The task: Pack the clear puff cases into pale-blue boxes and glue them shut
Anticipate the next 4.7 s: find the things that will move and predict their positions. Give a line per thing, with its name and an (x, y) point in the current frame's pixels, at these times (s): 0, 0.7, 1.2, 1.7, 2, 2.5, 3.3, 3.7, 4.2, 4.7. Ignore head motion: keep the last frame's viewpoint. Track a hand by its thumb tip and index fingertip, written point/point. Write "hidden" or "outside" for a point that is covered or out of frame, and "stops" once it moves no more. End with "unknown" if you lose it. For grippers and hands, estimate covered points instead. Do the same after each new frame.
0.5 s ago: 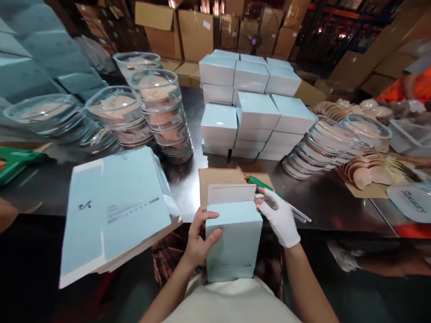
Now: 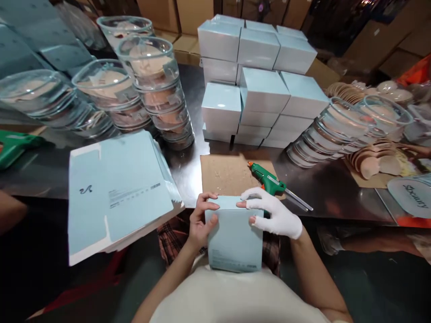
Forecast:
pale-blue box: (234, 233) (268, 192) (211, 202) (207, 200) (246, 199) (245, 211) (238, 196) (230, 195) (228, 194) (235, 217)
green hot glue gun: (267, 179) (267, 179) (267, 179) (267, 179) (267, 179) (267, 179) (267, 179) (267, 179) (270, 186) (282, 184)
clear puff case: (348, 118) (348, 118) (347, 116) (348, 128) (369, 162) (310, 164) (239, 205) (232, 199) hidden hidden
left hand: (216, 214)/(217, 209) (232, 212)/(215, 197) (218, 218)/(199, 195) (215, 222)/(197, 196) (224, 225)/(213, 180) (205, 222)/(229, 190) (222, 218)/(214, 182) (213, 217)/(216, 196) (215, 223)/(210, 194) (225, 211)/(219, 200)
right hand: (251, 222)/(242, 207) (293, 215)/(285, 212) (349, 98)/(351, 107) (337, 133)/(361, 112) (351, 186)/(380, 137) (310, 186)/(286, 203) (282, 224)/(250, 194) (260, 205)/(247, 189) (275, 189)/(273, 195) (279, 192)/(283, 193)

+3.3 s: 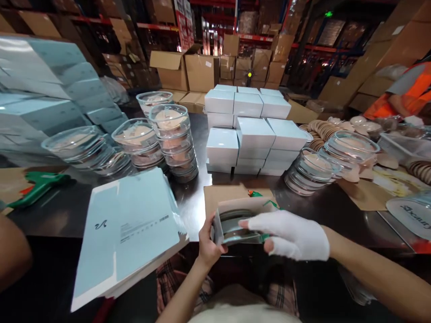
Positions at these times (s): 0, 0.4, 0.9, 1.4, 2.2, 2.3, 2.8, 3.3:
pale-blue box: (239, 224) (232, 223) (229, 224) (237, 248) (242, 249) (240, 251) (240, 250) (245, 256)
green hot glue gun: (259, 196) (259, 196) (269, 211) (279, 210) (254, 246) (262, 243) (267, 210) (265, 204)
left hand: (225, 248)/(216, 213) (217, 247)/(219, 226) (219, 255)/(212, 225) (228, 242)/(222, 231) (240, 244)/(235, 235) (239, 244)/(233, 234) (231, 243)/(225, 233) (228, 240)/(215, 226)
right hand: (274, 243)/(247, 219) (258, 231)/(246, 217) (273, 215)/(273, 223) (278, 219)/(282, 220) (254, 255)/(257, 256) (261, 254)/(264, 254) (269, 210)/(269, 223) (265, 224)/(252, 219)

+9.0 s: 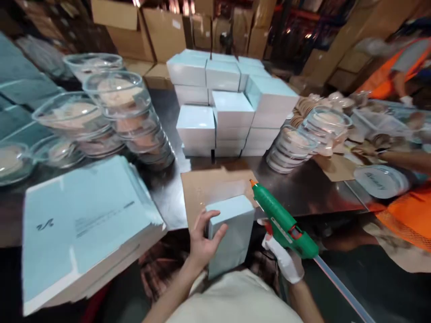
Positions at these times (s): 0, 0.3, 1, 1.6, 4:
pale-blue box: (230, 233) (230, 234) (220, 238) (226, 246) (229, 210)
green hot glue gun: (283, 223) (275, 212) (261, 193) (250, 190) (250, 190)
clear puff case: (297, 140) (297, 140) (297, 140) (297, 140) (309, 189)
left hand: (222, 226)/(217, 219) (226, 232)/(221, 222) (208, 234)/(203, 225) (210, 239)/(200, 227) (197, 247)/(207, 184)

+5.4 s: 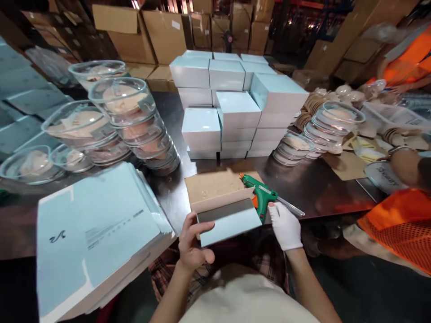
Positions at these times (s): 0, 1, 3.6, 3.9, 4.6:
pale-blue box: (226, 218) (233, 239) (188, 184) (216, 217) (198, 107)
green hot glue gun: (261, 194) (249, 238) hidden (248, 204) (248, 204)
left hand: (214, 255)/(207, 224) (230, 230)/(225, 221) (184, 192)/(190, 181) (198, 196)/(196, 190) (107, 302)/(50, 319)
right hand: (264, 201)/(264, 210) (246, 247)/(245, 245) unknown

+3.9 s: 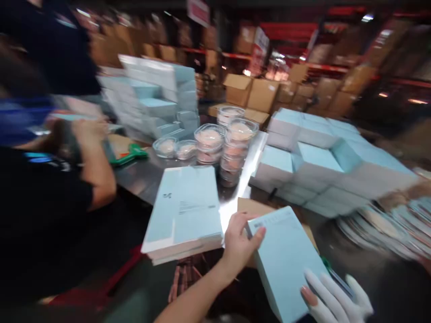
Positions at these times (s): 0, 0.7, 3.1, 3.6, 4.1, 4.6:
pale-blue box: (286, 260) (286, 158) stops
pale-blue box: (185, 206) (185, 206) (172, 299) (215, 296) (274, 292) (253, 298)
green hot glue gun: (328, 268) (328, 268) (328, 268) (328, 268) (328, 268) (313, 267)
left hand: (267, 229)/(260, 221) (185, 268)/(174, 252) outside/(223, 285) unknown

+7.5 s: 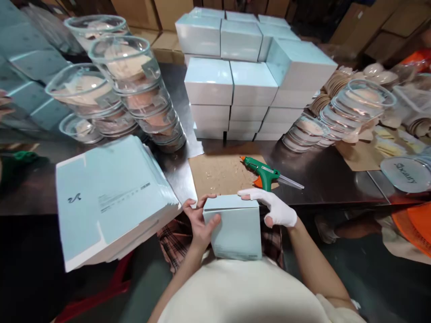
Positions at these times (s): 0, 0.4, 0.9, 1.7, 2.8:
pale-blue box: (233, 227) (234, 229) (236, 227) (274, 189) (210, 185)
clear puff case: (310, 128) (310, 128) (310, 128) (310, 128) (314, 140)
left hand: (217, 215)/(200, 203) (221, 220)/(218, 213) (223, 216)/(222, 211) (224, 210)/(204, 193) (218, 199)/(202, 187)
right hand: (264, 224)/(242, 200) (249, 222)/(237, 211) (248, 219)/(237, 211) (303, 190)/(291, 187) (308, 145)/(320, 132)

